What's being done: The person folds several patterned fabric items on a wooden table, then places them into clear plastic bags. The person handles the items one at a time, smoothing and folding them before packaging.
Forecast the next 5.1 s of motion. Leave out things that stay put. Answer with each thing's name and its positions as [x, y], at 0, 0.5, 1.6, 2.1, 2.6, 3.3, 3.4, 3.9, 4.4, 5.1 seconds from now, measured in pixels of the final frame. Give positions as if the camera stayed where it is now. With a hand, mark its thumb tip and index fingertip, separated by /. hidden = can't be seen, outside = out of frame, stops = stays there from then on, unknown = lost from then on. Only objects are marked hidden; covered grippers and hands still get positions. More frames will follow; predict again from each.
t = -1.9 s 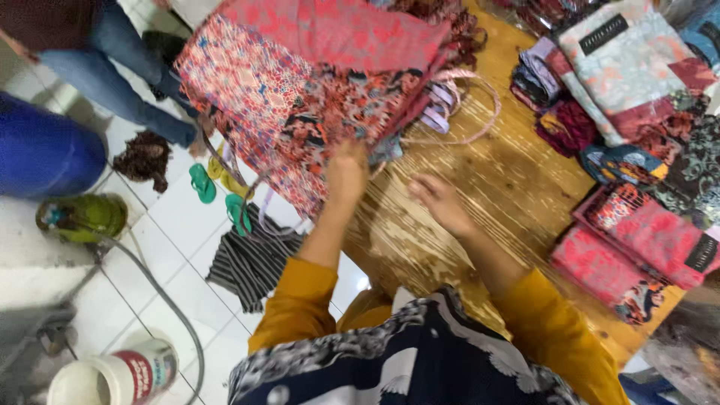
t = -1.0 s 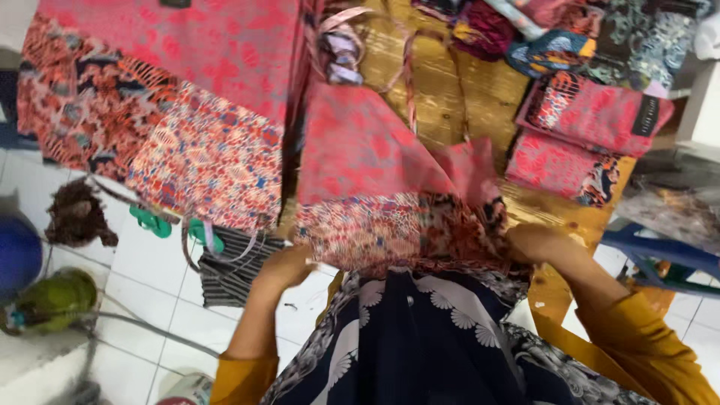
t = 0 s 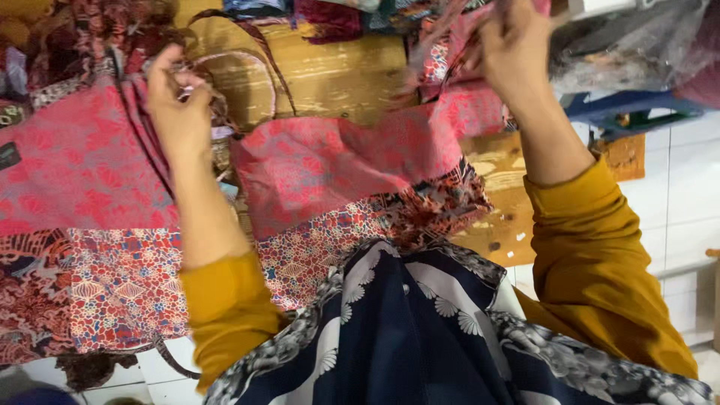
pink patchwork fabric tote bag: [360, 197] [359, 188] [369, 207] [370, 213] [369, 208] [346, 228] [352, 220] [363, 218] [365, 240] [367, 261]
left hand: [208, 85]/[178, 51] [235, 84]/[208, 45] [283, 212]/[259, 196] [348, 289]/[335, 269] [244, 159]/[218, 137] [259, 233]/[262, 202] [262, 246]/[259, 210] [308, 201]/[290, 179] [324, 272]/[301, 242] [278, 353]/[285, 338]
right hand: [491, 17]/[484, 5] [509, 63]/[501, 45] [464, 197]/[451, 179] [472, 252]/[462, 233] [429, 174]/[444, 158] [426, 188]/[423, 175] [420, 188]/[414, 169] [388, 193]/[384, 163] [418, 255]/[407, 225] [508, 269]/[496, 263]

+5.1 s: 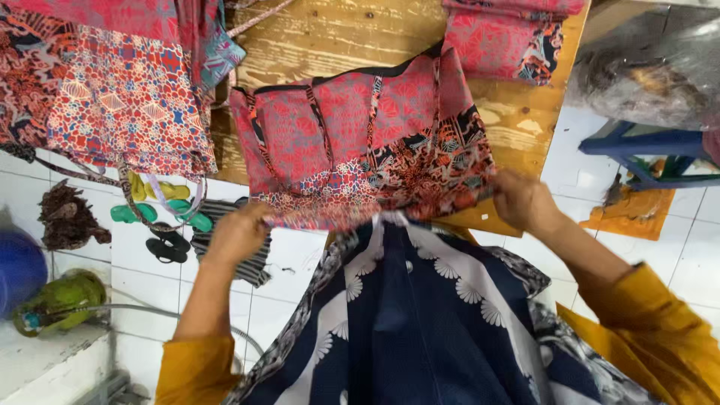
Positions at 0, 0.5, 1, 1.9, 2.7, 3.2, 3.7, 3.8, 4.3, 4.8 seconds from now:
pink patchwork fabric tote bag: [366, 152] [363, 120] [378, 103] [390, 103] [314, 71] [375, 80] [373, 101] [376, 96] [366, 94] [358, 58]
left hand: [261, 224]/[271, 212] [246, 121]/[245, 120] [270, 94]/[266, 77] [277, 80]/[281, 75] [277, 171]/[279, 165] [346, 149]/[344, 153] [305, 41]/[304, 38] [301, 26]/[306, 31] [298, 16]/[302, 11] [340, 39]/[328, 4]
right hand: [502, 192]/[492, 185] [459, 57]/[467, 57] [477, 36]/[483, 43] [502, 27]/[503, 37] outside [350, 86]/[345, 55] [323, 23]/outside [326, 16]/outside [333, 16]/outside [348, 97]/[344, 61]

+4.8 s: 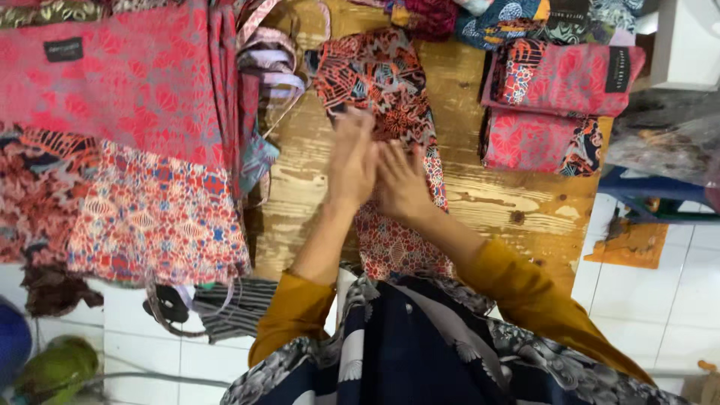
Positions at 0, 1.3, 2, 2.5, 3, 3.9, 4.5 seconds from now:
pink patchwork fabric tote bag: [388, 152] [385, 183] [369, 180] [376, 173] [361, 179] [357, 191] [358, 186]
left hand: [373, 137]/[365, 107] [369, 265]/[378, 254] [365, 268]/[363, 245] [392, 288]/[377, 267] [388, 270]/[366, 243] [378, 258]/[369, 247] [375, 251]/[345, 243]
right hand: [373, 182]/[370, 148] [444, 275]/[424, 263] [437, 266]/[422, 257] [438, 218]/[432, 215] [433, 209]/[432, 204] [426, 206]/[428, 201] [430, 254]/[410, 231]

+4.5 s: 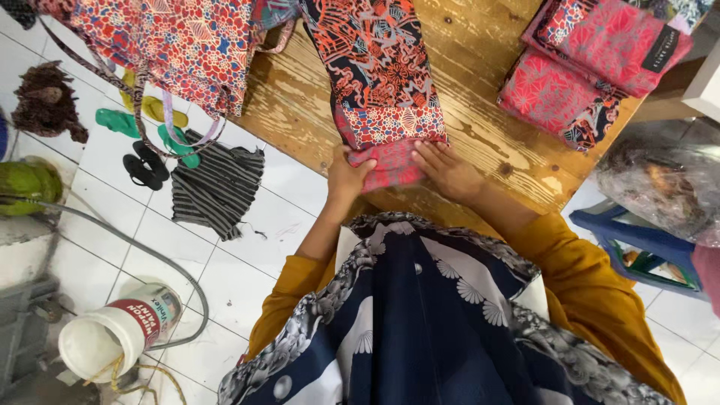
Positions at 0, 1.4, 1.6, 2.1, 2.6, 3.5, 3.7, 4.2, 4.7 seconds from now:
pink patchwork fabric tote bag: [380, 90] [397, 101] [396, 106] [403, 94] [401, 97] [411, 132] [404, 137] [400, 139] [396, 164]
left hand: [373, 160]/[347, 144] [372, 160]/[359, 155] [368, 184]/[364, 148] [366, 161]/[348, 144] [385, 157]/[386, 129] [382, 154]/[387, 102] [381, 154]/[359, 110] [373, 144]/[384, 125] [379, 154]/[376, 148]
right hand: [422, 186]/[413, 154] [416, 186]/[414, 146] [419, 179]/[409, 144] [411, 176]/[404, 146] [411, 179]/[403, 152] [437, 92]/[419, 74] [436, 130]/[414, 105] [421, 139]/[417, 123] [416, 158]/[413, 148]

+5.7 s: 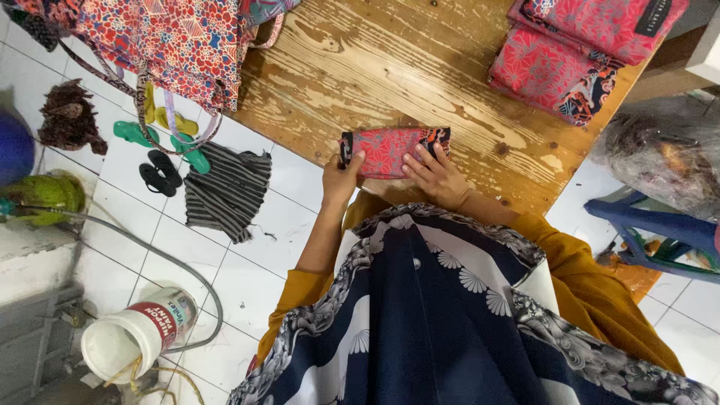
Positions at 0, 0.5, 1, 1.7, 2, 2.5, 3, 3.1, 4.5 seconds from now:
pink patchwork fabric tote bag: [394, 153] [390, 169] [404, 133] [399, 148] [400, 147] [394, 149] [406, 171] [410, 176] [422, 171]
left hand: [363, 158]/[356, 165] [370, 182]/[365, 163] [366, 177]/[373, 153] [366, 158]/[356, 155] [367, 169]/[368, 154] [360, 179]/[354, 185] [382, 187]/[380, 164] [384, 190]/[384, 167] [386, 135]/[387, 131]
right hand: [422, 184]/[405, 168] [421, 175]/[412, 137] [438, 150]/[429, 130] [426, 134]/[417, 117] [424, 135]/[417, 117] [422, 134]/[417, 117] [436, 169]/[430, 153] [440, 177]/[435, 164] [448, 167]/[449, 156]

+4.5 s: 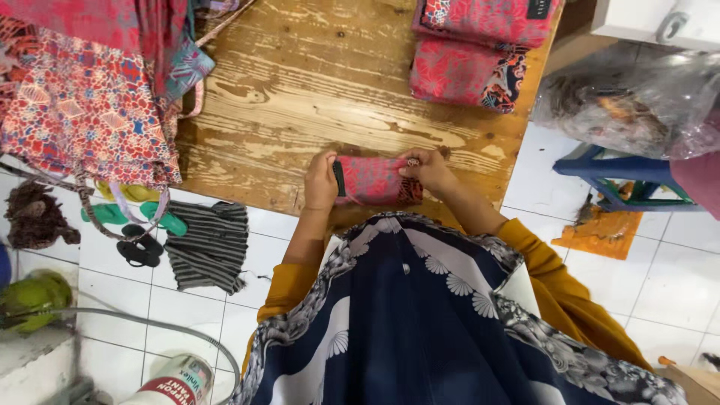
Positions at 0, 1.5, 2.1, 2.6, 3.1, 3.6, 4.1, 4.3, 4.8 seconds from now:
pink patchwork fabric tote bag: [377, 181] [382, 142] [394, 155] [452, 78] [442, 95] [434, 93] [440, 101] stops
left hand: [331, 157]/[332, 153] [390, 150]/[385, 130] [397, 168]/[405, 146] [416, 75]/[404, 26] [413, 83]/[402, 45] [450, 89]/[459, 52] [455, 74]/[466, 40] [454, 76]/[467, 44] [460, 74]/[471, 41]
right hand: [401, 170]/[399, 160] [405, 130]/[414, 105] [415, 124]/[403, 84] [512, 71]/[518, 67] [450, 101]/[457, 66] [443, 102]/[446, 72] outside outside unknown

